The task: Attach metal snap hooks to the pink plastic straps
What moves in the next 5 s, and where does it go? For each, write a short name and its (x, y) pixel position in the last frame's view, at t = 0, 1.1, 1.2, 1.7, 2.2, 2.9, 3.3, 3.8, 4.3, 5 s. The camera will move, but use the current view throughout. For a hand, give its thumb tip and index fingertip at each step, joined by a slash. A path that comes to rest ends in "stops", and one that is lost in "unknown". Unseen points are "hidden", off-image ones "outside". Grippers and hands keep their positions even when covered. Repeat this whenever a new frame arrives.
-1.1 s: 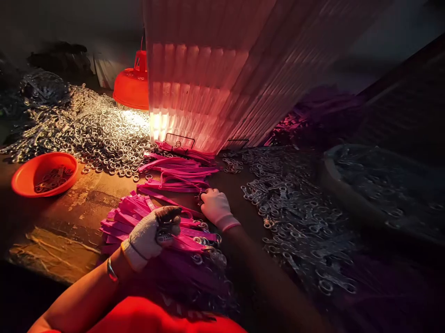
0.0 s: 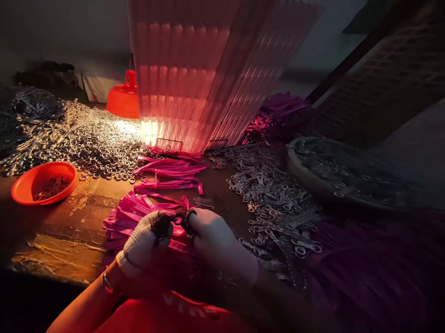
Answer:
pink plastic strap: (182, 211) (206, 220) (202, 219) (192, 219) (176, 214) hidden hidden hidden hidden hidden
metal snap hook: (177, 221) (183, 244) (184, 245) (197, 248) hidden hidden hidden hidden hidden hidden
metal snap hook: hidden hidden hidden hidden hidden (246, 184) (199, 207) (191, 213) (188, 196) (169, 201)
pink plastic strap: hidden hidden hidden hidden (166, 195) (166, 195) (166, 195) (166, 195) (166, 195) (179, 198)
left hand: (170, 215)/(170, 231) (190, 249)/(193, 258) (190, 249)/(191, 261) (193, 251)/(198, 260) (157, 211)/(155, 206) (182, 198)/(183, 199) (191, 206)/(187, 208) (191, 207)/(187, 213) (178, 193)/(177, 199) (170, 196)/(171, 194)
right hand: (194, 227)/(189, 231) (203, 257)/(190, 246) (206, 262)/(188, 244) (209, 253)/(209, 262) (228, 200)/(223, 197) (248, 191)/(246, 194) (204, 215)/(194, 204) (201, 222)/(189, 214) (189, 198)/(191, 207) (192, 197)/(192, 205)

